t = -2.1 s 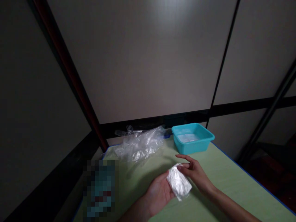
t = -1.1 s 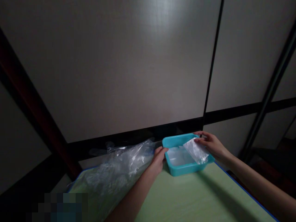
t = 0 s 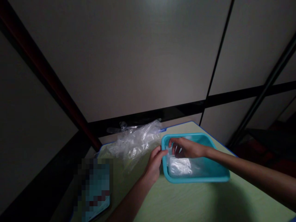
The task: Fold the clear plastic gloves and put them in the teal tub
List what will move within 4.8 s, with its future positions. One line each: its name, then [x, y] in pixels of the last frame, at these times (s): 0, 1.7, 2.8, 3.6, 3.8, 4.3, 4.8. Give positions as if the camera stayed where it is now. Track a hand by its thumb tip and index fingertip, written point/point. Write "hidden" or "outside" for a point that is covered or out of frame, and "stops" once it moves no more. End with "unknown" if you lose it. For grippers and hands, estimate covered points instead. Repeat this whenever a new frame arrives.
folded clear plastic glove: [181, 165] [185, 128] stops
teal plastic tub: [195, 159] [190, 127] stops
clear plastic glove: hidden hidden [140, 136] [145, 144] [145, 144] [154, 153] [160, 165]
left hand: [169, 152]/[169, 150] [172, 120]/[172, 120] [142, 111]/[140, 109] [139, 153]/[143, 139] [142, 156]/[144, 142] [142, 154]/[149, 142] [144, 140]/[143, 136]
right hand: [177, 157]/[170, 149] [200, 131]/[196, 131] [192, 145]/[186, 141] [170, 203]/[158, 187] [160, 175]/[155, 161] [177, 188]/[167, 170] unknown

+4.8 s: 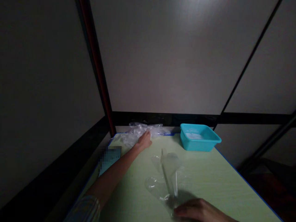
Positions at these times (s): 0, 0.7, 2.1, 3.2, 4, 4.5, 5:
clear plastic glove: [165, 162] [171, 181] [169, 177] [167, 180] [177, 183] [183, 195] [180, 194]
left hand: [153, 138]/[152, 134] [155, 178]/[161, 165] [176, 213]/[182, 200] unknown

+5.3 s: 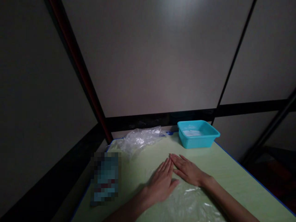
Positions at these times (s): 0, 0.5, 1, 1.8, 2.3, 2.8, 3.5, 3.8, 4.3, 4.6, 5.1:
clear plastic glove: [183, 194] [177, 197] [175, 185] [174, 185] [178, 185] [180, 184] [177, 182] [174, 183] [174, 181] [176, 182] [178, 182]
left hand: [179, 183]/[175, 163] [160, 188]/[159, 167] [157, 177]/[154, 159] [156, 176]/[154, 158] [170, 167]/[166, 149] [193, 177]/[185, 158] [162, 182]/[159, 161] [163, 184]/[159, 162] [163, 184]/[159, 162] [162, 184]/[160, 161] [202, 183]/[194, 163]
right hand: [175, 172]/[169, 158] [176, 172]/[170, 158] [172, 163]/[168, 151] [185, 167]/[181, 153] [188, 165]/[183, 152] [188, 165]/[183, 153] [189, 162]/[184, 151] [187, 171]/[184, 156] [191, 185]/[188, 165] [195, 183]/[193, 164] [196, 182]/[193, 165]

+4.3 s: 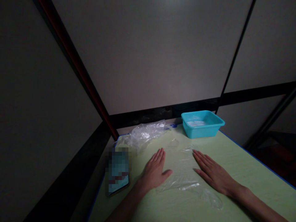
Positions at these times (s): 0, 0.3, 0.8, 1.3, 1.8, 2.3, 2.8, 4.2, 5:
left hand: [171, 172]/[165, 153] [170, 172]/[166, 153] [209, 169]/[199, 151] [181, 170]/[177, 154] [172, 173]/[168, 155] unknown
right hand: [197, 171]/[193, 154] [201, 169]/[198, 153] [202, 169]/[198, 154] [201, 169]/[197, 153] [201, 170]/[200, 153] [200, 190]/[198, 166] [202, 191]/[199, 166] [196, 172]/[190, 152] [180, 152]/[174, 143]

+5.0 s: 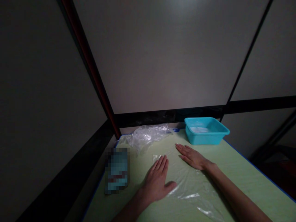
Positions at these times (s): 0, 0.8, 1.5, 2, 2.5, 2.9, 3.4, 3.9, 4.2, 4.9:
left hand: [176, 185]/[169, 160] [181, 166]/[173, 150] [166, 169]/[163, 154] [163, 169]/[160, 154] [156, 162]/[156, 150] [156, 162]/[157, 151] [157, 164]/[161, 160] [157, 163]/[161, 162] [156, 163]/[160, 158] [180, 175]/[173, 158]
right hand: [181, 158]/[175, 147] [181, 157]/[175, 148] [181, 157]/[175, 147] [186, 146]/[181, 141] [176, 142]/[175, 139] [182, 146]/[180, 147] [191, 166]/[188, 169] [180, 179]/[173, 158] [182, 175]/[177, 153] [182, 177]/[178, 157]

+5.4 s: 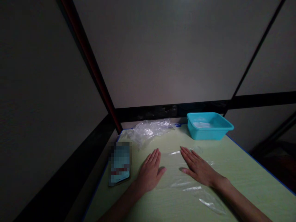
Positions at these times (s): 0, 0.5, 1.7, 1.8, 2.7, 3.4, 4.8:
clear plastic glove: [179, 171] [179, 172] [185, 172] [185, 172] [186, 172] [183, 169] [184, 169]
left hand: [165, 169]/[163, 154] [165, 165]/[162, 147] [167, 164]/[171, 154] [174, 173]/[181, 167] [186, 190]/[194, 188] [180, 186]/[189, 177] [193, 217]/[202, 205]
right hand: [184, 171]/[180, 151] [187, 171]/[185, 150] [202, 185]/[192, 173] [218, 204]/[213, 200] [224, 217]/[220, 217] [200, 162]/[195, 164] [196, 171]/[195, 173]

